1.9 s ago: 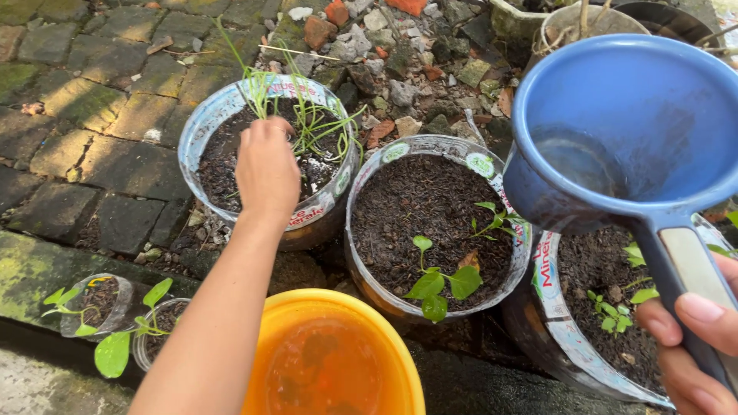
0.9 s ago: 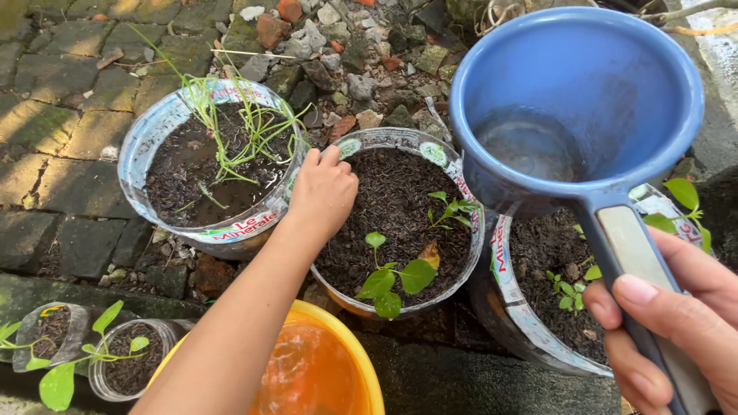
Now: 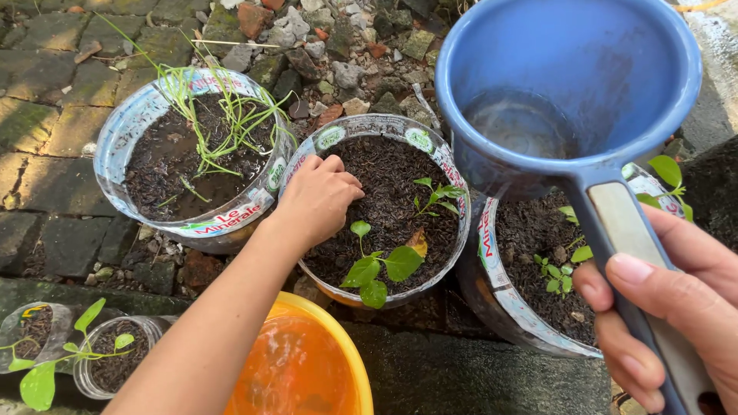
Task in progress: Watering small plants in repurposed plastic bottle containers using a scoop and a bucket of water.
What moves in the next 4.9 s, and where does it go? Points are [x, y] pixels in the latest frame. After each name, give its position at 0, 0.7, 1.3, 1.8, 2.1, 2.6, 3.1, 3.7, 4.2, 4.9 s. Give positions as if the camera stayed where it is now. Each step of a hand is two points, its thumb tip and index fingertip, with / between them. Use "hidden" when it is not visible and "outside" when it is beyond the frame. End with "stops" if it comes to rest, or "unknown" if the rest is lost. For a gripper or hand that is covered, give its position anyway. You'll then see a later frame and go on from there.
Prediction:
blue plastic water scoop: [565, 110] [570, 114] [542, 114] [475, 125] [476, 125] [474, 123] [463, 127] [464, 126] [462, 124] [469, 127]
left hand: [339, 204]/[357, 199] [355, 204]/[363, 206] [360, 179]/[374, 178] [394, 152]/[405, 155] [411, 167]/[419, 169] [395, 168]/[405, 171] [389, 160]/[398, 160] [390, 171]/[387, 172] [389, 169]/[398, 175] [388, 163]/[401, 163]
right hand: [628, 267]/[602, 216] [632, 273]/[606, 223] [600, 285]/[593, 220] [528, 300]/[545, 224] [523, 298]/[547, 217] [521, 300]/[545, 220] [513, 304]/[536, 219] [516, 303]/[540, 218] [515, 306]/[540, 220] [522, 302]/[548, 219]

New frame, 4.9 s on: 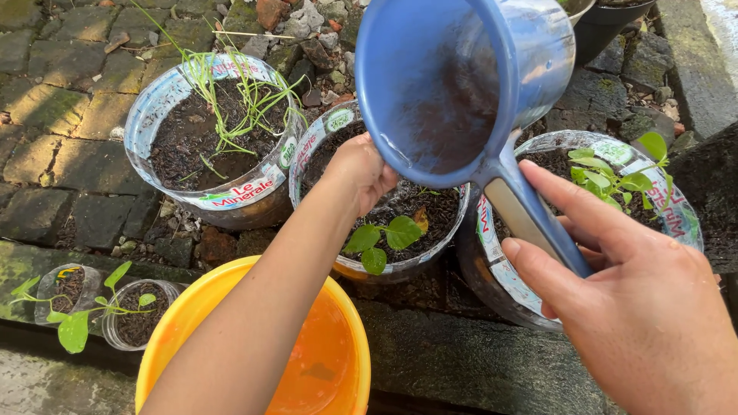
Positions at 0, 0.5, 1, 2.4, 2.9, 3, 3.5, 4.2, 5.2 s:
blue plastic water scoop: [464, 88] [485, 78] [490, 75] [474, 97] [484, 93] [486, 85] [512, 70] [510, 77] [519, 52]
left hand: [391, 138]/[404, 137] [396, 122]/[406, 128] [386, 128]/[385, 116] [405, 151]/[417, 153] [418, 160]/[418, 153] [423, 161]/[417, 153] [388, 154]/[376, 151] [417, 126]/[437, 126] [434, 112]/[448, 103]
right hand: [511, 251]/[539, 175] [522, 236]/[552, 157] [529, 232]/[553, 160] [533, 252]/[553, 175] [548, 248]/[571, 170] [555, 246]/[578, 166] [568, 228]/[587, 153] [562, 232]/[591, 159] [557, 198]/[586, 123]

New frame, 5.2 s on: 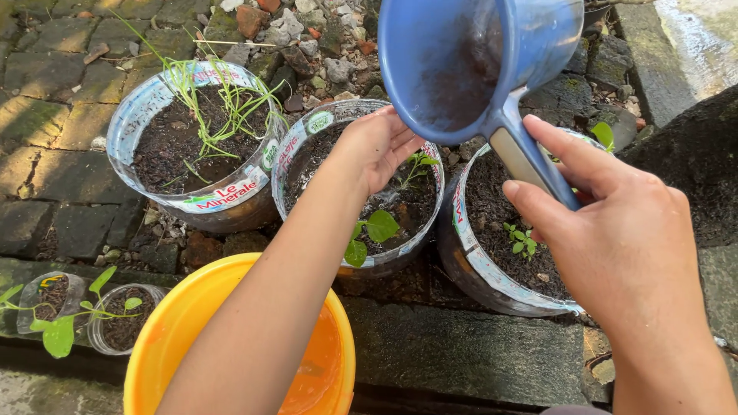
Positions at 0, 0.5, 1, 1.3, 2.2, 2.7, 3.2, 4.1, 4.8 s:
blue plastic water scoop: [475, 58] [474, 60] [471, 65] [474, 67] [488, 71] [486, 76] [480, 80] [458, 71] [392, 72]
left hand: [408, 115]/[421, 107] [400, 194]/[399, 180] [385, 183]/[380, 174] [373, 187]/[367, 179] [422, 175]/[416, 171] [399, 194]/[407, 184] [394, 198]/[381, 198] [366, 110]/[380, 113] [361, 140]/[366, 141]
right hand: [515, 192]/[539, 122] [510, 188]/[533, 119] [508, 189]/[531, 121] [513, 189]/[536, 122] [524, 187]/[549, 123] [522, 189]/[547, 126] [519, 190]/[543, 127] [507, 190]/[529, 126] [457, 199]/[472, 126]

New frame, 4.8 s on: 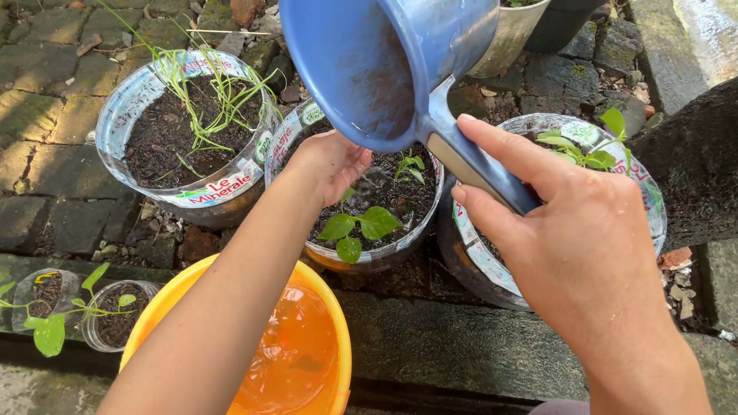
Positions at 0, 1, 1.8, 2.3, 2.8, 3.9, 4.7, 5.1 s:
blue plastic water scoop: [390, 58] [377, 61] [369, 64] [355, 65] [353, 63] [425, 56] [364, 81] [273, 150]
left hand: [360, 133]/[365, 134] [351, 121]/[359, 116] [339, 116]/[337, 127] [335, 114]/[335, 118] [348, 119]/[351, 102] [356, 110]/[333, 119] [140, 208]/[153, 190] [127, 304]/[139, 284]
right hand: [460, 196]/[476, 117] [458, 191]/[477, 116] [456, 190]/[474, 115] [457, 193]/[471, 110] [462, 190]/[473, 104] [498, 161]/[534, 94] [464, 176]/[457, 164] [396, 224]/[391, 204]

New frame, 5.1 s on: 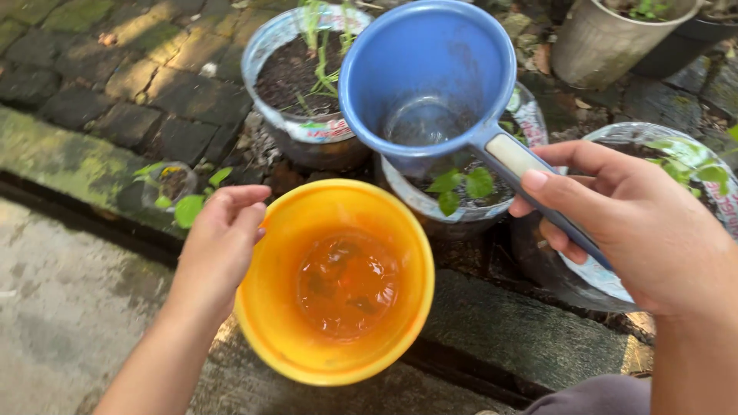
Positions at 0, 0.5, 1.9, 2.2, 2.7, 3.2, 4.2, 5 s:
blue plastic water scoop: [429, 90] [387, 168] [409, 75] [431, 51] [595, 6] [504, 97] [357, 237] [363, 236]
yellow plastic bucket: [334, 281] [334, 281] [339, 269] [340, 278] [308, 258] [160, 144] [178, 139] [241, 142]
left hand: [258, 203]/[265, 191] [268, 261]/[242, 246] [291, 320]/[307, 306] [290, 326]/[305, 314] [241, 334]/[270, 317] [131, 260]/[171, 247] [174, 220]/[139, 156] [222, 201]/[107, 121]
right hand: [535, 177]/[522, 164] [526, 222]/[521, 196] [515, 191]/[504, 206] [529, 179]/[506, 166] [622, 134]/[591, 129] [520, 219]/[519, 226] [386, 322]/[397, 320] [391, 310]/[404, 307]

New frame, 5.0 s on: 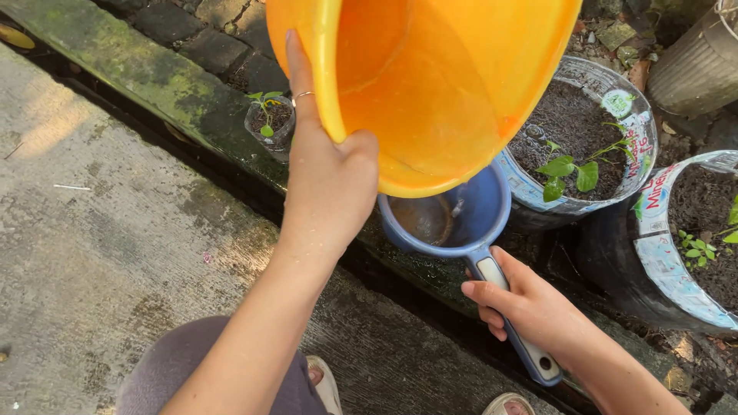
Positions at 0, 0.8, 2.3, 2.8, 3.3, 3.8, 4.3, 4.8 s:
blue plastic water scoop: [446, 210] [445, 213] [443, 220] [440, 221] [440, 227] [442, 227] [443, 235] [450, 236]
yellow plastic bucket: [417, 81] [417, 71] [418, 52] [418, 51] [425, 51] [436, 44] [470, 33] [492, 16]
left hand: [359, 138]/[284, 32] [353, 139]/[278, 19] [359, 122]/[268, 16] [358, 116]/[262, 9] [352, 123]/outside [347, 138]/outside [370, 141]/outside [397, 148]/[337, 10]
right hand: [463, 284]/[472, 285] [462, 289]/[466, 285] [452, 287]/[460, 291] [452, 291]/[461, 294] [450, 294]/[460, 296] stops

